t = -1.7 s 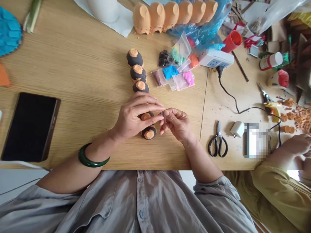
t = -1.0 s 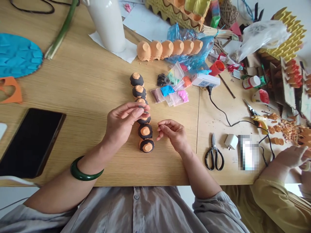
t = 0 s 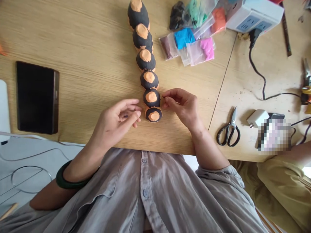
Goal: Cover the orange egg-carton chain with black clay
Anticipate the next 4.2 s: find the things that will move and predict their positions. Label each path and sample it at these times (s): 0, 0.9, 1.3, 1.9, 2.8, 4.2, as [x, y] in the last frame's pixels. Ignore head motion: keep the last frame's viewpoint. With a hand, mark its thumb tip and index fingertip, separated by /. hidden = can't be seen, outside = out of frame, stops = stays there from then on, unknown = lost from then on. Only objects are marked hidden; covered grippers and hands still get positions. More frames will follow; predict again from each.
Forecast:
orange egg-carton chain with black clay: [147, 69] [145, 40] [134, 27] [139, 21] [143, 23] [145, 24]
small piece of black clay: [164, 98] [172, 91] [169, 93] [164, 95] hidden hidden
left hand: [143, 110]/[141, 102] [166, 93]/[157, 94] [163, 98]/[165, 96] [160, 98]/[163, 92] stops
right hand: [160, 96]/[162, 96] [172, 89]/[170, 89] [170, 92]/[167, 94] [166, 99]/[163, 99] [167, 91]/[166, 102] [167, 93]/[166, 106]

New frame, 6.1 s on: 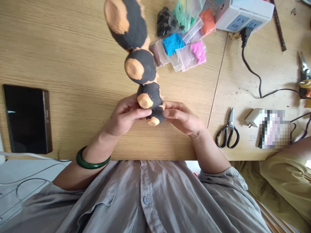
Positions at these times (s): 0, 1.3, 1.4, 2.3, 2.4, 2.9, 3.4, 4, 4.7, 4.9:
orange egg-carton chain with black clay: [134, 39] [131, 40] [131, 40] [143, 43] [140, 41] [126, 36] [143, 66] [148, 65] [144, 65] [148, 59]
left hand: [152, 112]/[157, 104] [153, 112]/[156, 92] [155, 112]/[158, 93] [152, 107]/[156, 113] [153, 108]/[157, 113] [148, 101]/[152, 109] [158, 101]/[143, 117] [116, 73]/[141, 91] [136, 92]/[139, 74] [135, 88]/[136, 71]
right hand: [158, 112]/[158, 116] [155, 110]/[157, 119] [154, 110]/[156, 118] [155, 111]/[160, 117] [156, 111]/[162, 116] [159, 101]/[155, 102] [148, 106]/[151, 103] [157, 96]/[157, 104] [157, 98]/[159, 102] [165, 90]/[160, 101]

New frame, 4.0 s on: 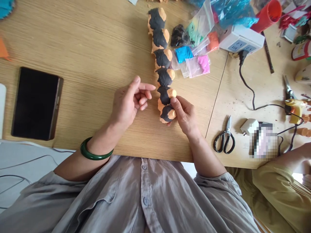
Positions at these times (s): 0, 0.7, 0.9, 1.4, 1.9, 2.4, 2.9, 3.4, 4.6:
orange egg-carton chain with black clay: [164, 67] [160, 67] [164, 63] [163, 64] [163, 65] [179, 52] [198, 49] [186, 52] [207, 62]
left hand: [135, 70]/[152, 90] [149, 90]/[155, 74] [150, 85]/[153, 71] [159, 105]/[174, 85] [167, 113]/[178, 90] [157, 91]/[164, 108] [167, 106]/[166, 111] [166, 103]/[164, 114] [168, 109]/[160, 116]
right hand: [169, 95]/[164, 104] [168, 96]/[167, 102] [176, 90]/[168, 101] [172, 91]/[166, 102] [175, 89]/[164, 103] [176, 101]/[171, 97] [181, 98]/[172, 101] [178, 100]/[168, 96] [168, 104]/[170, 101]

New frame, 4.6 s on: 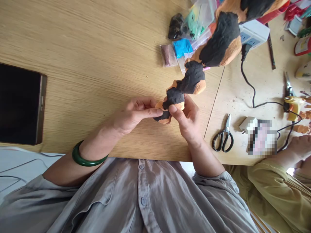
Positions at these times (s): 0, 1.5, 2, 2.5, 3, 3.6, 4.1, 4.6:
orange egg-carton chain with black clay: [209, 57] [210, 56] [207, 58] [206, 59] [211, 58] [212, 56] [222, 58] [221, 59]
left hand: [166, 110]/[157, 117] [164, 117]/[168, 120] [165, 117]/[165, 119] [165, 115]/[168, 118] [167, 114]/[160, 117] [174, 113]/[154, 117] [169, 114]/[164, 118] [175, 112]/[158, 118]
right hand: [166, 105]/[168, 100] [180, 96]/[172, 99] [179, 96]/[171, 100] [178, 95]/[171, 100] [169, 101]/[172, 101] [159, 113]/[166, 105] [169, 102]/[171, 100] [162, 109]/[167, 105]

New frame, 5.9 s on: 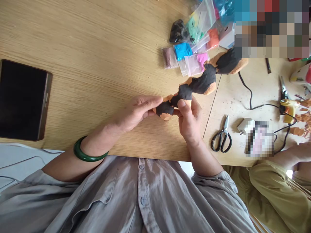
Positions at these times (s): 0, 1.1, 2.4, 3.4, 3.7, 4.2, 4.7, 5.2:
orange egg-carton chain with black clay: [216, 68] [206, 60] [170, 32] [156, 43] [157, 48] [147, 49] [136, 34] [133, 56]
right hand: [178, 98]/[174, 99] [189, 87]/[173, 96] [183, 93]/[179, 80] [184, 98]/[172, 89] [188, 87]/[173, 88] [183, 91]/[176, 93] [181, 96]/[173, 97] [180, 90]/[172, 100]

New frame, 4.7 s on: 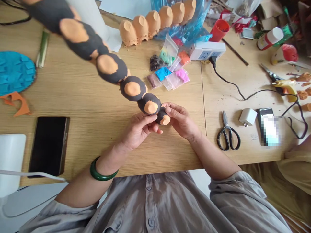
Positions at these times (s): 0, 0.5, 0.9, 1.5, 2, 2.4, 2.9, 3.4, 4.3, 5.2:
orange egg-carton chain with black clay: [119, 76] [121, 90] [121, 92] [119, 95] [126, 92] [127, 89] [122, 91] stops
left hand: [161, 115]/[158, 117] [157, 108]/[153, 114] [151, 106]/[150, 110] [156, 105]/[153, 111] [159, 108]/[156, 122] [111, 82]/[142, 91] [98, 79]/[127, 85] [112, 81]/[129, 89] [131, 98]/[137, 85] [129, 97]/[144, 95]
right hand: [164, 106]/[161, 109] [164, 102]/[161, 112] [163, 105]/[161, 114] [165, 99]/[159, 108] [155, 117]/[155, 104] [152, 120]/[153, 113] [169, 102]/[166, 110] [175, 80]/[167, 88] [147, 69]/[156, 99] [158, 69]/[162, 85]

